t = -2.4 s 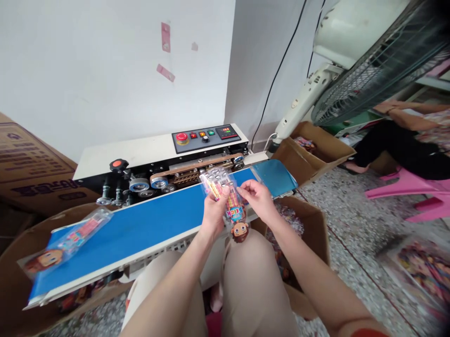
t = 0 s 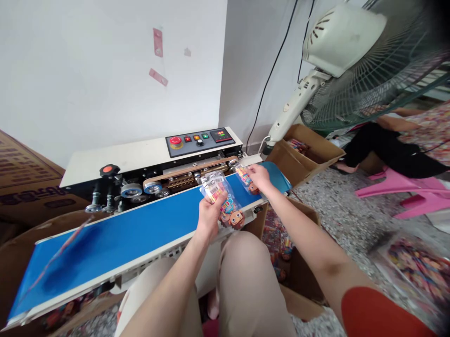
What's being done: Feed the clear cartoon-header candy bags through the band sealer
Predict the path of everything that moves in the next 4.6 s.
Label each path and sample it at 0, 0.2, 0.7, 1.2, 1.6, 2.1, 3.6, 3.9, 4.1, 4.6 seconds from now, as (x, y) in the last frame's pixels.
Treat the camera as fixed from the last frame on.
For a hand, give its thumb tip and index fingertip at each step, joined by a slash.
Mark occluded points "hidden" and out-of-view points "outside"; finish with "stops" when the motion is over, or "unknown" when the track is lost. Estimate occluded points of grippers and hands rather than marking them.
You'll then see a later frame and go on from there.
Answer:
clear candy bag, brown-haired cartoon: (247, 179) (237, 190) (237, 190) (237, 190) (237, 190) hidden hidden hidden hidden hidden
clear candy bag, brown-haired cartoon: hidden hidden (251, 178) (203, 187) (203, 187) (203, 187) hidden hidden hidden hidden
clear candy bag, brown-haired cartoon: hidden hidden hidden hidden (256, 177) (213, 182) hidden hidden hidden hidden
left hand: (227, 192)/(226, 192) (228, 192)/(227, 189) (229, 194)/(227, 193) (227, 192)/(226, 191) (223, 190)/(224, 194) (224, 189)/(228, 195) (236, 203)/(236, 202) (240, 204)/(239, 202) stops
right hand: (248, 168)/(249, 171) (239, 173)/(238, 177) (249, 168)/(251, 178) (228, 202)/(228, 201) (255, 170)/(256, 174) (231, 197)/(230, 196) (272, 251)/(281, 240) (274, 252)/(280, 244) (273, 252)/(279, 244) (276, 250)/(279, 244)

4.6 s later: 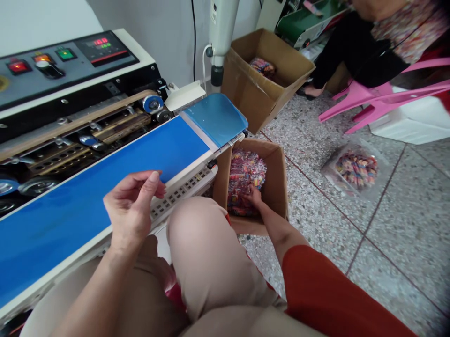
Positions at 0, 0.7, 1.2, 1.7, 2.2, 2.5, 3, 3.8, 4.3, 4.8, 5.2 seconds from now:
second bunch of cartoon candy bags: (244, 192) (212, 165) (111, 168) (101, 174) (103, 170) (106, 170) (100, 170) (104, 169) (98, 175) (103, 175) (103, 171)
clear candy bag, brown-haired cartoon: hidden hidden hidden (178, 130) (151, 139) (34, 189) (34, 189) hidden hidden hidden hidden
clear candy bag, red-haired cartoon: hidden hidden hidden hidden hidden hidden (126, 133) outside outside outside hidden
clear candy bag, red-haired cartoon: hidden hidden hidden hidden hidden hidden hidden hidden (176, 132) (83, 179) outside
clear candy bag, red-haired cartoon: hidden hidden hidden hidden hidden hidden hidden hidden hidden (117, 147) (169, 134)
left hand: (160, 178)/(160, 177) (211, 206)/(195, 151) (123, 184)/(130, 162) (104, 185)/(118, 166) (106, 181)/(117, 162) (110, 181)/(120, 162) (100, 180)/(116, 163) (103, 179)/(116, 161) (96, 178)/(115, 162) (109, 175)/(117, 158) (103, 173)/(116, 160)
right hand: (243, 196)/(246, 190) (217, 170)/(219, 136) (119, 149)/(141, 130) (188, 114)/(198, 120) (148, 119)/(152, 125) (130, 131)/(139, 140) (153, 110)/(170, 130) (118, 131)/(125, 136) (179, 115)/(186, 127) (136, 133)/(143, 143) (172, 113)/(183, 125)

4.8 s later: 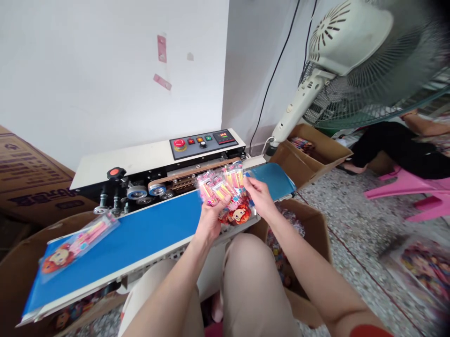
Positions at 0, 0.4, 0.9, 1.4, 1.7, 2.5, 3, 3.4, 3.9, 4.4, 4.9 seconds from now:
clear candy bag, red-haired cartoon: (210, 196) (158, 214) (158, 214) hidden hidden hidden hidden hidden hidden hidden hidden
clear candy bag, red-haired cartoon: (239, 185) (250, 181) (208, 198) (144, 223) (144, 223) hidden hidden hidden hidden hidden hidden
clear candy bag, red-haired cartoon: hidden hidden (252, 182) (219, 194) (196, 203) (196, 203) hidden hidden hidden hidden hidden
clear candy bag, red-haired cartoon: hidden hidden hidden hidden (239, 199) (235, 199) (248, 182) (216, 195) (153, 220) (153, 220) hidden
clear candy bag, red-haired cartoon: hidden hidden hidden hidden hidden hidden hidden hidden hidden (253, 181) (214, 197)
right hand: (247, 180)/(240, 184) (248, 168)/(251, 176) (250, 175)/(250, 180) (234, 187)/(233, 188) (244, 187)/(243, 191) (245, 184)/(248, 192) (250, 167)/(254, 174) (242, 189)/(243, 189) (240, 179)/(238, 181) (254, 174)/(254, 179) (228, 198)/(229, 197)

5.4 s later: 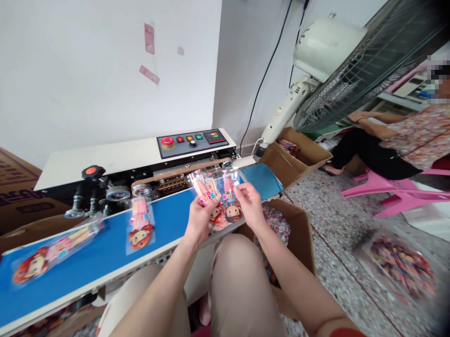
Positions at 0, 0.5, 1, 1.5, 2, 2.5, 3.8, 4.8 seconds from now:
clear candy bag, brown-haired cartoon: (231, 197) (242, 182) (199, 201) (128, 232) (128, 232) hidden hidden hidden
clear candy bag, red-haired cartoon: hidden hidden hidden hidden (218, 199) (223, 201) (154, 217) hidden
clear candy bag, red-haired cartoon: hidden hidden hidden hidden hidden hidden (233, 182) (189, 230)
left hand: (220, 196)/(216, 191) (217, 195)/(216, 194) (216, 195)/(215, 191) (214, 193)/(213, 193) (215, 195)/(216, 193) (218, 198)/(214, 194) (208, 190)/(211, 190) (229, 204)/(228, 200)
right hand: (236, 188)/(237, 191) (245, 175)/(246, 177) (228, 189)/(227, 191) (235, 174)/(235, 176) (219, 202)/(222, 195) (221, 201)/(223, 196) (232, 178)/(238, 180) (258, 245)/(259, 231)

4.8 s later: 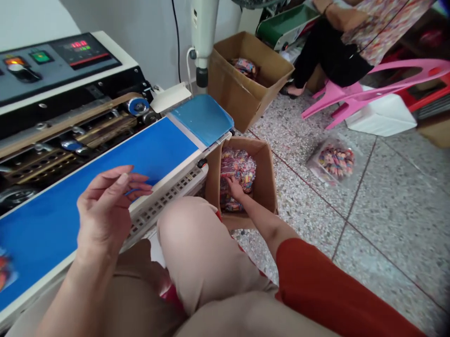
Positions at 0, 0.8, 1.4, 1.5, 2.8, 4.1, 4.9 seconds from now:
third bunch of cartoon candy bags: hidden (230, 191) (233, 183) (226, 183) (84, 180) (73, 184) (69, 187)
clear candy bag, brown-haired cartoon: hidden hidden hidden hidden (107, 165) outside outside
clear candy bag, brown-haired cartoon: hidden hidden hidden hidden hidden (98, 159) outside
left hand: (131, 178)/(131, 171) (153, 180)/(150, 173) (209, 196)/(201, 173) (225, 208)/(207, 162) (77, 181)/(102, 164) (75, 178)/(90, 164) (83, 177)/(92, 164)
right hand: (225, 192)/(224, 179) (224, 190)/(219, 188) (237, 168)/(240, 173) (225, 168)/(233, 173) (123, 144)/(138, 153) (128, 135)/(136, 140) (118, 157)/(133, 164)

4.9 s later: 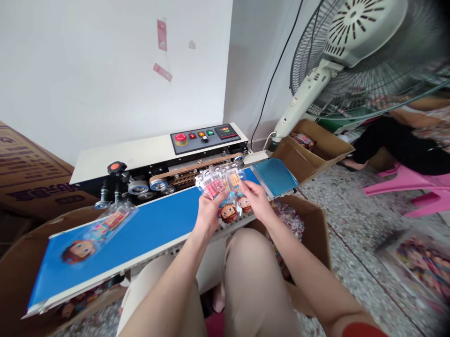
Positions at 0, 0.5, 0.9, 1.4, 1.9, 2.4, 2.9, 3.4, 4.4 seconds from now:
clear candy bag, brown-haired cartoon: (195, 200) (163, 210) (163, 210) (163, 210) hidden hidden hidden hidden hidden
clear candy bag, brown-haired cartoon: (239, 189) (246, 184) (209, 197) (141, 220) (141, 220) hidden hidden hidden hidden
clear candy bag, brown-haired cartoon: hidden hidden (242, 188) (244, 180) (193, 198) (193, 198) (193, 198) hidden hidden
right hand: (242, 185)/(238, 190) (246, 167)/(248, 173) (247, 180)/(242, 186) (249, 165)/(249, 171) (244, 185)/(240, 185) (246, 183)/(247, 189) (241, 185)/(240, 187) (241, 188)/(240, 190) (236, 190)/(233, 191)

